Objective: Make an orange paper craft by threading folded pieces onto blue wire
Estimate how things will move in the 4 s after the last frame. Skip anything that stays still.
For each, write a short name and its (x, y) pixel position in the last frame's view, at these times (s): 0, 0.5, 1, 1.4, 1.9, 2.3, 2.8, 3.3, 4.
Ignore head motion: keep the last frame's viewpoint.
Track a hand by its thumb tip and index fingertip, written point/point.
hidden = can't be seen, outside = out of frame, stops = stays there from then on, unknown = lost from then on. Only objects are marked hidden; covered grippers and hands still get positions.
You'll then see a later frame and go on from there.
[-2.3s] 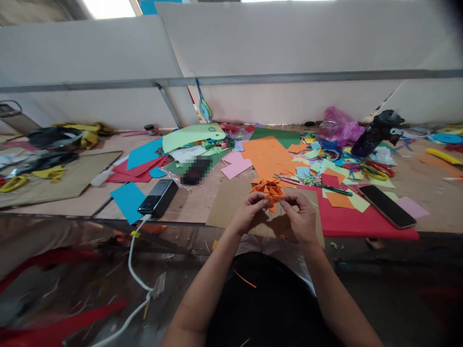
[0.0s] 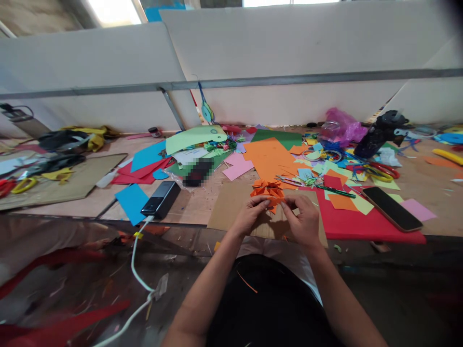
right hand: (284, 203)/(282, 203) (281, 204)/(280, 205) (280, 204)/(281, 203) (279, 205)/(282, 204) (279, 206)/(282, 203) (271, 211)/(277, 192) (279, 204)/(278, 197) stops

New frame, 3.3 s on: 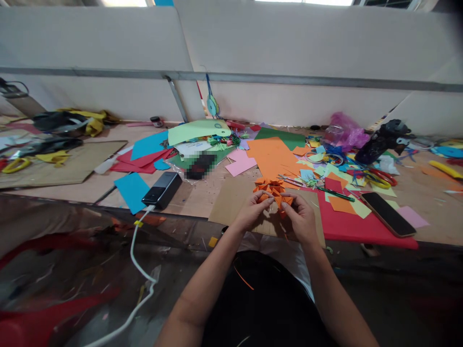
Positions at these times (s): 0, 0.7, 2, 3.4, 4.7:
right hand: (282, 202)/(281, 195) (282, 203)/(280, 196) (277, 204)/(278, 205) (285, 199)/(278, 197) (282, 199)/(282, 203)

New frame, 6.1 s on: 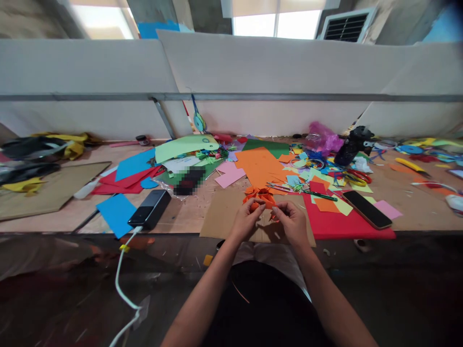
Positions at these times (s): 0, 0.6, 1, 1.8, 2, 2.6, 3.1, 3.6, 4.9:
small folded orange paper piece: (266, 204) (274, 199) (262, 194) (262, 196) (266, 197) (267, 200) stops
small pink-handled scissors: (279, 187) (279, 187) (280, 186) (290, 177) (286, 185) (283, 197) (282, 204) stops
left hand: (266, 204)/(264, 205) (274, 200)/(274, 201) (265, 194)/(263, 197) (264, 196)/(263, 198) (266, 197)/(265, 200) (269, 199)/(266, 202) (268, 202)/(265, 202) stops
right hand: (273, 206)/(275, 208) (279, 201)/(280, 203) (286, 182)/(282, 181) (292, 181)/(288, 180) (280, 192)/(277, 187) (286, 197)/(276, 198) (287, 205)/(281, 203) (285, 205)/(281, 207) (285, 206)/(279, 207)

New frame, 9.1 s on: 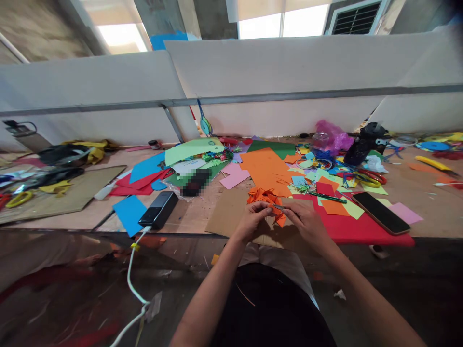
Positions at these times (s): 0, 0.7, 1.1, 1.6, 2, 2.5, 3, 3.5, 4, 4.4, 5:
small pink-handled scissors: (280, 207) (284, 206) (282, 207) (280, 207) (280, 207) (284, 206) (282, 208) (282, 209) (280, 208) (281, 208) (292, 193)
right hand: (284, 209)/(279, 209) (284, 205)/(280, 212) (285, 208)/(280, 210) (285, 209)/(280, 209) (285, 209)/(280, 208) (287, 207)/(281, 209) (287, 211)/(283, 210) (287, 210)/(282, 210) (284, 210)/(280, 210) (284, 210)/(279, 210) (292, 193)/(291, 190)

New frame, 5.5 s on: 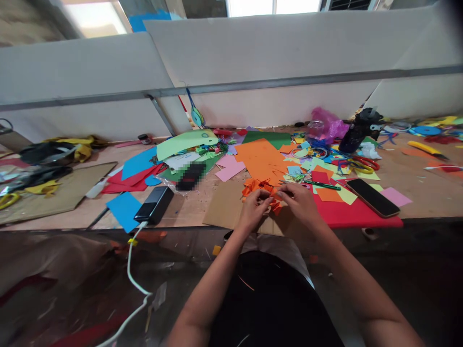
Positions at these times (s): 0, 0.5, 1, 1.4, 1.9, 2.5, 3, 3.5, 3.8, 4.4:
small folded orange paper piece: (273, 196) (279, 203) (271, 198) (269, 198) (266, 197) (268, 200) (268, 201) (261, 197) stops
small pink-handled scissors: (293, 183) (293, 183) (293, 183) (293, 183) (293, 183) (293, 183) (293, 183) (290, 184) (287, 182) (282, 187)
left hand: (274, 198)/(272, 198) (276, 211)/(275, 208) (266, 197)/(264, 202) (267, 197)/(266, 203) (263, 194)/(259, 204) (270, 204)/(266, 201) (264, 199)/(260, 198) (264, 199)/(258, 196) (262, 198)/(255, 197) (261, 198)/(255, 195)
right hand: (277, 191)/(278, 196) (286, 191)/(289, 195) (277, 197)/(277, 200) (272, 198)/(275, 200) (279, 199)/(275, 198) (272, 203)/(270, 204) (276, 202)/(276, 203) (294, 187)/(290, 185) (295, 183)/(293, 184) (281, 190)/(275, 186)

